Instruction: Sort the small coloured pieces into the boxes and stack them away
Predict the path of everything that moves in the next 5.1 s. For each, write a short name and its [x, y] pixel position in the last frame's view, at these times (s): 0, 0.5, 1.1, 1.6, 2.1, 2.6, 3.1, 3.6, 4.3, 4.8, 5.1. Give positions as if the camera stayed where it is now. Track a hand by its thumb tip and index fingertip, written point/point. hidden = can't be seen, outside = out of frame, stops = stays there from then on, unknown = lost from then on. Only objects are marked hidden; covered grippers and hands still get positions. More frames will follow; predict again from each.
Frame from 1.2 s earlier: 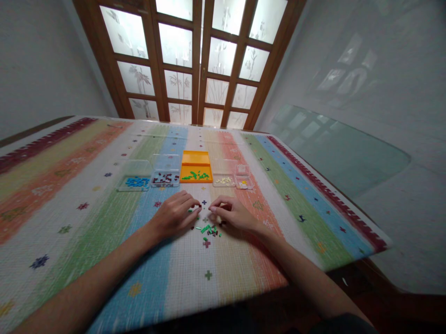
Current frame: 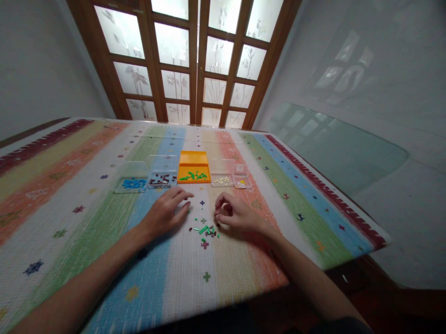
small green piece: [188, 212] [188, 212] [188, 212] [188, 212] [189, 209] [190, 206] [189, 204] [187, 203] [184, 196] [186, 198] [196, 187]
left hand: [188, 203]/[194, 199] [204, 223]/[210, 223] [165, 182]/[165, 182] [156, 180]/[157, 179] [193, 215]/[194, 215] [191, 209]/[192, 212] [189, 208]/[190, 204] [187, 206]/[188, 204] [182, 198]/[183, 198] [181, 198]/[181, 198] [187, 205]/[190, 203]
right hand: [219, 220]/[218, 211] [208, 224]/[213, 211] [212, 216]/[213, 212] [212, 219]/[209, 219] [206, 215]/[203, 213] [206, 216]/[202, 210] [204, 213]/[202, 211] [203, 179]/[202, 180] [196, 186]/[192, 187] [188, 198]/[187, 200] [199, 188]/[196, 190]

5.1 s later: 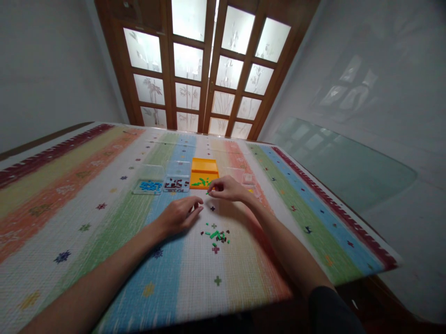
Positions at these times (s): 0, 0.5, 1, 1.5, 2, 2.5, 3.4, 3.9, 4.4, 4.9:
small green piece: [208, 193] [218, 181] hidden hidden hidden hidden hidden hidden hidden hidden
small green piece: [208, 225] [208, 225] [208, 225] [207, 224] [216, 186] [218, 178] hidden hidden hidden hidden
thin green piece: [208, 234] [208, 234] [208, 234] [208, 234] [208, 234] [208, 234] [206, 212] [207, 206] [219, 179] hidden
left hand: [201, 209]/[202, 208] [200, 222]/[203, 224] [195, 220]/[192, 224] [194, 218]/[190, 223] [199, 220]/[194, 226] [202, 237]/[203, 239] [202, 214]/[203, 214] [203, 212]/[204, 210] [208, 228]/[208, 229] [211, 236]/[207, 239]
right hand: [211, 194]/[208, 195] [220, 182]/[216, 181] [208, 223]/[209, 219] [206, 225]/[208, 222] [217, 188]/[217, 191] [221, 178]/[218, 180] [211, 211]/[208, 214] [213, 204]/[209, 207] [222, 181]/[218, 183] [217, 193]/[213, 195]

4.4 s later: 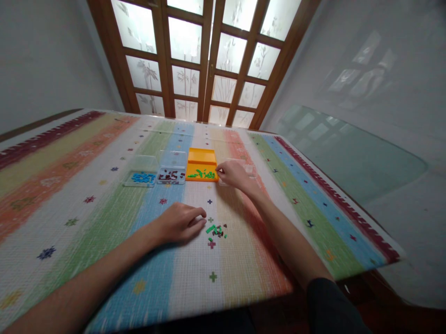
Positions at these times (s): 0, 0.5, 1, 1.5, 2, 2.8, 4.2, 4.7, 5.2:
small dark brown piece: [197, 227] [197, 227] [197, 227] [197, 227] [197, 226] [197, 224] [172, 176] hidden hidden
small green piece: [209, 230] [209, 227] [203, 209] [200, 199] [216, 173] hidden hidden hidden hidden
left hand: [204, 222]/[204, 223] [208, 231]/[204, 233] [200, 212]/[200, 210] [196, 203]/[196, 202] [196, 224]/[191, 222] [195, 228]/[197, 227] [171, 179]/[173, 175] [191, 205]/[197, 205] [202, 231]/[203, 234]
right hand: [221, 173]/[217, 175] [215, 185]/[211, 188] [207, 208]/[202, 207] [203, 201]/[199, 201] [218, 173]/[215, 173] [213, 191]/[209, 194] [217, 228]/[217, 223] [214, 226]/[218, 225] [211, 219]/[211, 214]

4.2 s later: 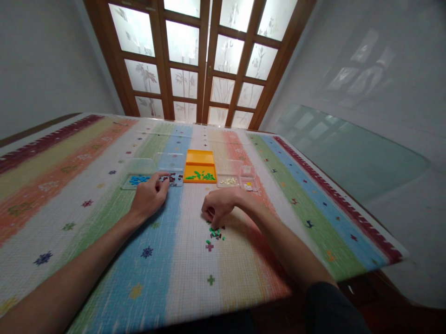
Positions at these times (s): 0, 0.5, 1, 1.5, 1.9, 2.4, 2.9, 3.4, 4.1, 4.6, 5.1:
small green piece: hidden hidden hidden [217, 227] [217, 227] [217, 227] [216, 229] [211, 215] [215, 180] hidden hidden
left hand: [168, 181]/[170, 177] [189, 207]/[194, 207] [199, 233]/[200, 236] [206, 245]/[205, 244] [207, 244]/[207, 244] [205, 244]/[210, 247] [204, 240]/[207, 245] [196, 214]/[198, 214] [192, 208]/[193, 207] [192, 207]/[194, 206] [193, 199]/[193, 196]
right hand: [215, 230]/[215, 225] [211, 228]/[216, 227] [209, 221]/[209, 216] [213, 180]/[212, 179] [215, 183]/[212, 184] [218, 227]/[211, 225] [220, 229]/[215, 231] [215, 214]/[210, 215] [215, 180]/[213, 183] [214, 204]/[210, 206] [216, 205]/[214, 208]

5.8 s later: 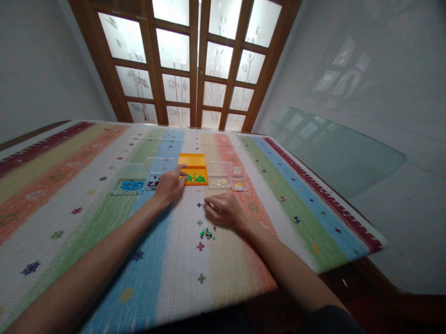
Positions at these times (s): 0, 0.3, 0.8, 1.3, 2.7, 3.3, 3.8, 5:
left hand: [185, 177]/[188, 166] [195, 207]/[200, 199] [205, 238]/[196, 238] [194, 219]/[196, 221] [210, 237]/[207, 241] [206, 234]/[207, 236] [175, 188]/[177, 187] [197, 216]/[202, 212]
right hand: [208, 204]/[208, 209] [212, 211]/[208, 214] [219, 231]/[213, 232] [207, 217]/[201, 218] [212, 212]/[207, 214] [213, 212]/[208, 213] [213, 212]/[207, 213] [204, 212]/[202, 214]

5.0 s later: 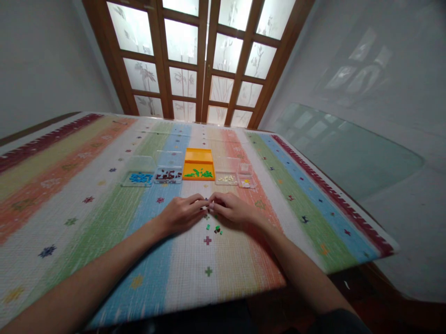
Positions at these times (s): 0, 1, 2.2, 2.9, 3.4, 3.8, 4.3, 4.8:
small dark brown piece: [204, 207] [168, 173] hidden hidden hidden hidden hidden hidden
small dark brown piece: [207, 210] [207, 210] [201, 209] [203, 211] [179, 178] [171, 174] hidden hidden
small green piece: [215, 216] [215, 216] [215, 216] [215, 216] [214, 216] [213, 215] [204, 208] [205, 178]
left hand: [205, 211]/[209, 207] [167, 174]/[170, 172] [172, 174]/[172, 174] [204, 215]/[205, 213] [178, 181]/[180, 180] [171, 176]/[172, 176] [205, 209]/[202, 211] [206, 224]/[203, 223]
right hand: [211, 207]/[209, 209] [212, 212]/[207, 215] [206, 212]/[200, 212] [215, 204]/[208, 204] [214, 219]/[214, 219] [216, 216]/[214, 216] [202, 209]/[207, 206] [205, 180]/[205, 180]

